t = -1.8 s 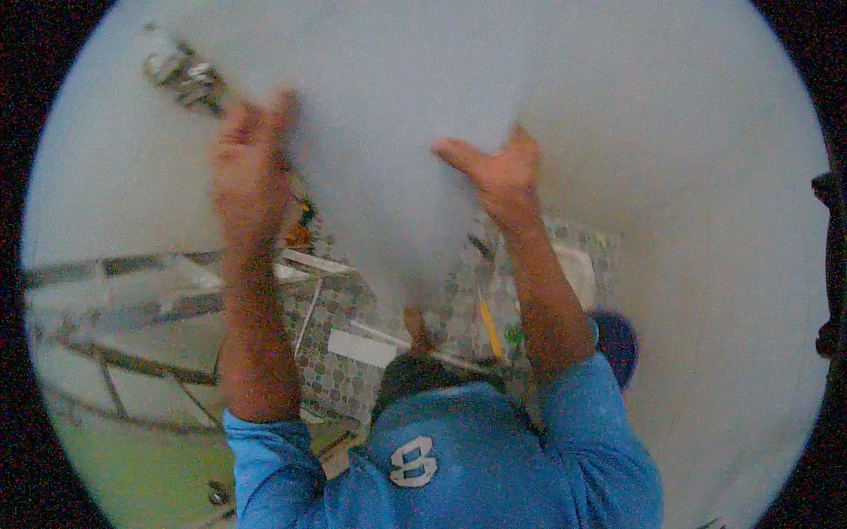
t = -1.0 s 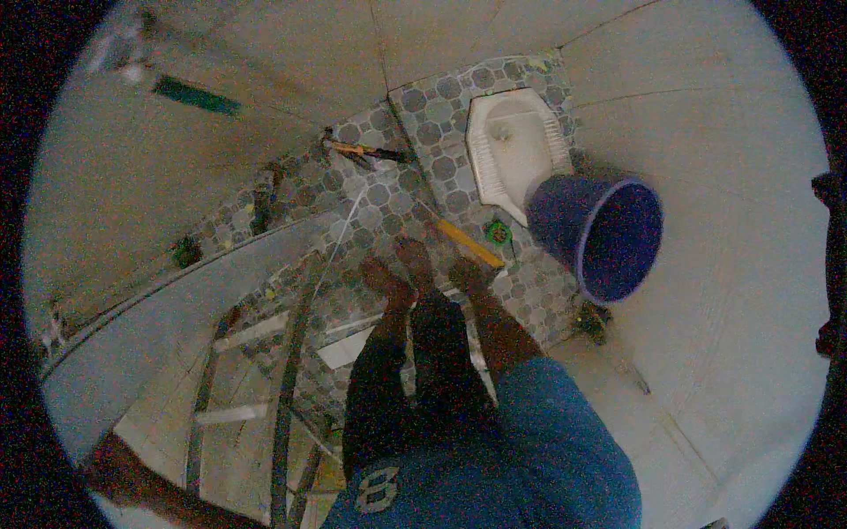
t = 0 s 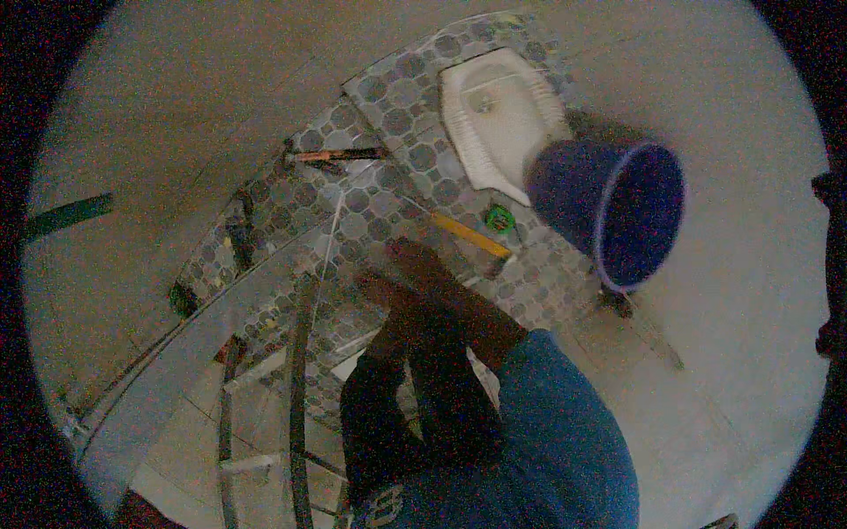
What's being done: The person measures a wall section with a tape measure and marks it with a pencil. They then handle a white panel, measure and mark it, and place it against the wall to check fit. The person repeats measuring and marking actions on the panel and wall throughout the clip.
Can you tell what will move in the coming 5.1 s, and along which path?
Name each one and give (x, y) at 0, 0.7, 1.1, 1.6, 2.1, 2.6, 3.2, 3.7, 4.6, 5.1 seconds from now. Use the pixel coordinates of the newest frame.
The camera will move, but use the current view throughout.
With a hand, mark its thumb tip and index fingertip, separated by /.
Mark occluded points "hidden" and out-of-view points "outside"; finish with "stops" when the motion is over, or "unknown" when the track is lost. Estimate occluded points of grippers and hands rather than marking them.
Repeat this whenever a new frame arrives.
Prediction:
long white wall panel: (185, 354) hidden hidden (103, 470) hidden hidden hidden hidden hidden hidden
green tape measure: (499, 220) (499, 220) (499, 220) (499, 220) (499, 220) (453, 280) outside (164, 512) hidden hidden
red pen with white end: hidden outside outside (402, 397) hidden hidden outside outside hidden hidden
right hand: (391, 265)/(389, 248) outside outside/(190, 524) (380, 396)/(392, 380) (429, 331)/(435, 325) (443, 287)/(455, 271) outside/(212, 528) outside unknown

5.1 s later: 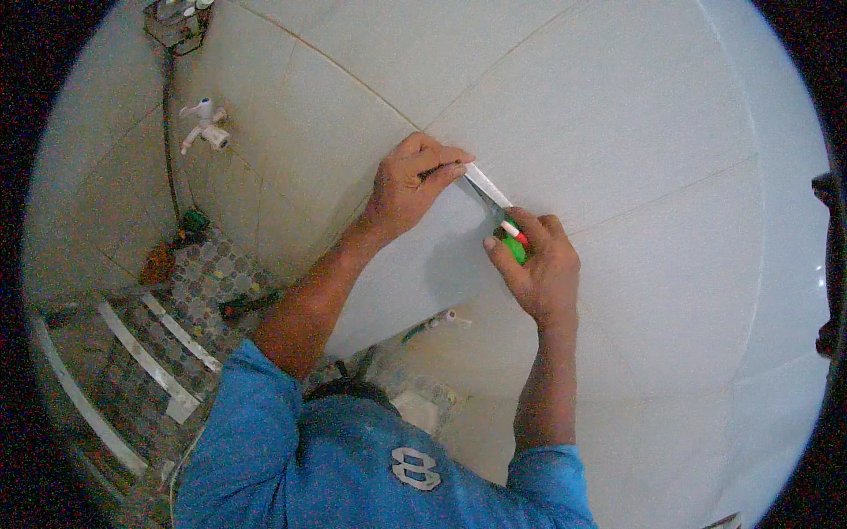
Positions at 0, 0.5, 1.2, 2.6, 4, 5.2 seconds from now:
green tape measure: (511, 243) (515, 224) (504, 201) (488, 198) hidden (476, 226)
red pen with white end: (517, 235) (524, 216) (513, 196) (481, 219) (473, 215) (506, 213)
left hand: (461, 170)/(468, 156) (463, 156)/(467, 141) (459, 134)/(470, 115) (464, 175)/(468, 142) (477, 190)/(458, 149) (472, 191)/(458, 156)
right hand: (490, 242)/(513, 215) (499, 227)/(519, 199) (483, 209)/(515, 166) (476, 217)/(491, 177) (465, 200)/(472, 190) (458, 236)/(494, 198)

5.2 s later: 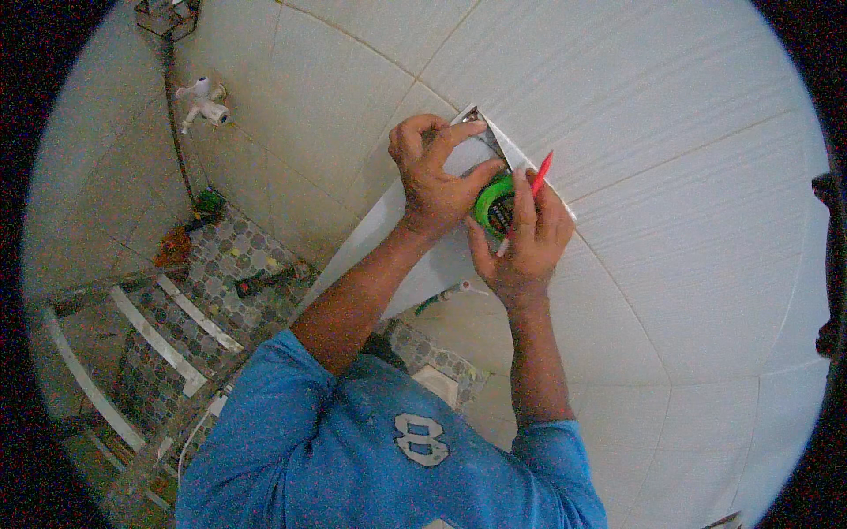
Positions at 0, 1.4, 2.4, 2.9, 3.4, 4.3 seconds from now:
long white wall panel: (434, 264) (402, 239) (166, 508) hidden hidden hidden
green tape measure: (498, 206) (438, 413) (383, 350) (422, 316) outside outside
red pen with white end: (532, 192) (461, 395) (396, 338) (403, 434) outside outside
left hand: (493, 167)/(477, 128) (349, 261)/(339, 233) (187, 487)/(164, 436) unknown
right hand: (479, 217)/(518, 175) (435, 401)/(424, 387) (401, 343)/(367, 313) (439, 300)/(374, 288) outside outside

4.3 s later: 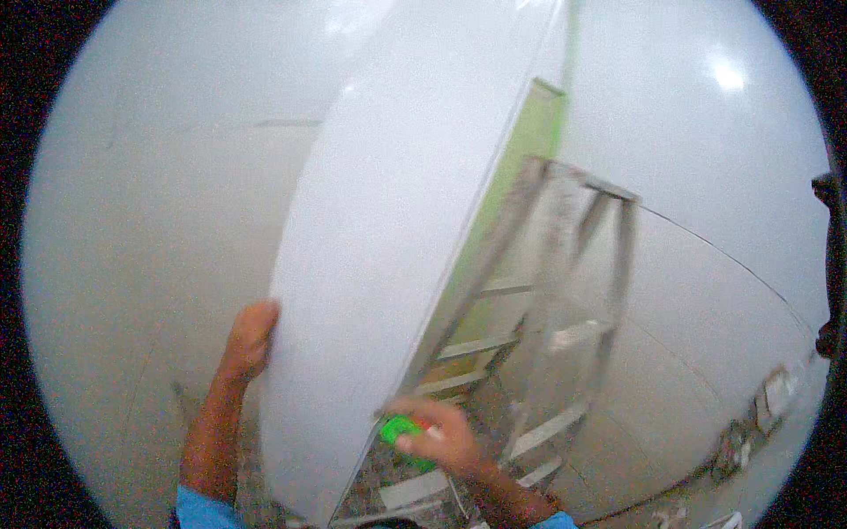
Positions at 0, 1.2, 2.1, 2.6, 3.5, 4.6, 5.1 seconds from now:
long white wall panel: (371, 251) (542, 348) (482, 320) (564, 355) (507, 368) (317, 372) (299, 354)
green tape measure: (406, 438) (776, 256) (661, 427) (618, 464) (487, 482) (441, 449) (245, 200)
red pen with white end: (423, 426) (749, 211) (682, 360) (629, 428) (506, 432) hidden hidden
left hand: (276, 317)/(272, 318) (383, 461)/(376, 461) (392, 418)/(390, 425) (503, 350)/(501, 366) (463, 436)/(471, 420) (314, 408)/(313, 389) (312, 414)/(311, 399)
right hand: (395, 446)/(383, 411) (800, 202)/(762, 194) (687, 407)/(663, 381) (632, 446)/(620, 438) (468, 476)/(479, 424) (414, 416)/(418, 385) (215, 147)/(234, 160)

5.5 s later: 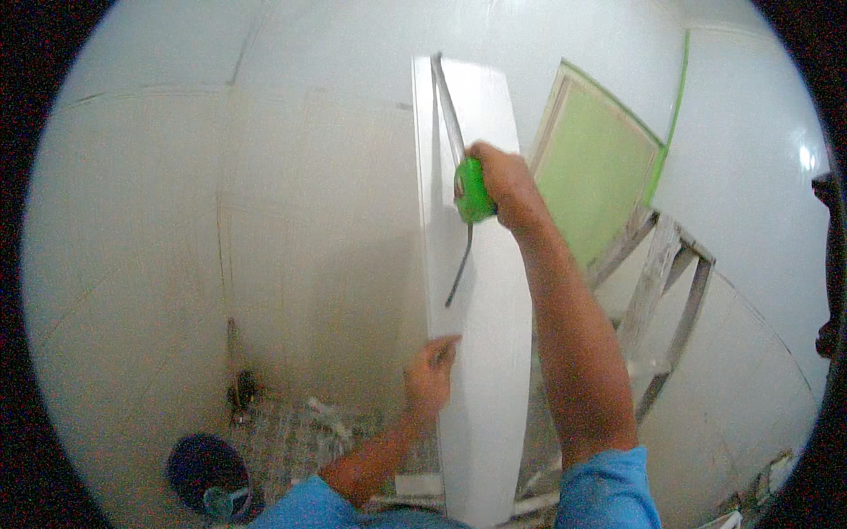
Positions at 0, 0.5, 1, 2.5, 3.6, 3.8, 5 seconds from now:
long white wall panel: (483, 298) (462, 296) (445, 310) (446, 366) (448, 370) (448, 370) (435, 311)
green tape measure: (474, 190) (447, 422) (426, 448) (415, 473) (412, 474) (412, 471) (403, 485)
red pen with white end: hidden (470, 403) (442, 440) (439, 458) (439, 459) (439, 457) (427, 477)
left hand: (450, 351)/(454, 341) (426, 326)/(430, 315) (419, 296)/(417, 277) (419, 428)/(422, 429) (421, 430)/(422, 429) (421, 428)/(423, 429) (410, 450)/(405, 452)
right hand: (473, 151)/(469, 173) (444, 411)/(460, 392) (418, 447)/(433, 431) (402, 472)/(428, 457) (395, 472)/(427, 458) (392, 471)/(428, 455) (398, 477)/(413, 466)

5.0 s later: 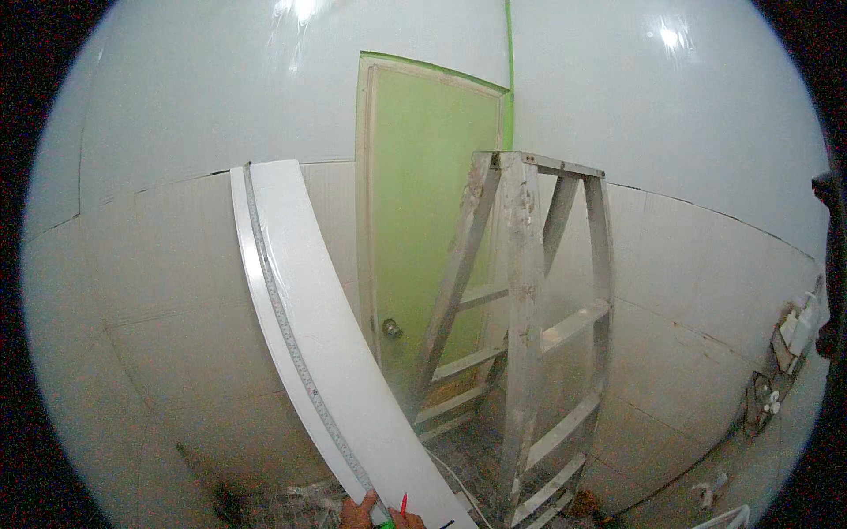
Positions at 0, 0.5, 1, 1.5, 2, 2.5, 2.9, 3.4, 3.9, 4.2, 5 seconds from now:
long white wall panel: (324, 350) (328, 351) (326, 346) (328, 345) (362, 368) (370, 388) (378, 385) (326, 344) (268, 311) (267, 328) (421, 344)
green tape measure: (386, 524) (383, 524) (386, 519) (385, 519) (387, 505) (402, 511) (415, 513) (436, 520) (448, 507) (484, 513) (648, 458)
red pen with white end: (404, 507) (402, 503) (418, 502) (409, 504) (392, 500) (409, 508) (420, 500) (435, 505) (448, 491) (480, 487) (660, 431)
left hand: (376, 488)/(376, 490) (371, 486)/(374, 491) (371, 483)/(375, 481) (374, 484)/(376, 482) (380, 467)/(382, 467) (385, 466)/(390, 466) (372, 466)/(393, 471) (399, 497)/(381, 505) (350, 497)/(319, 500) (335, 487)/(310, 490) (419, 471)/(400, 455)
right hand: (377, 518)/(386, 502) (383, 519)/(390, 507) (399, 510)/(404, 502) (395, 515)/(400, 502) (378, 517)/(397, 484) (395, 522)/(407, 491) (413, 522)/(411, 497) (459, 513)/(409, 496) (491, 499)/(426, 488) (525, 502)/(466, 492) (665, 462)/(631, 430)

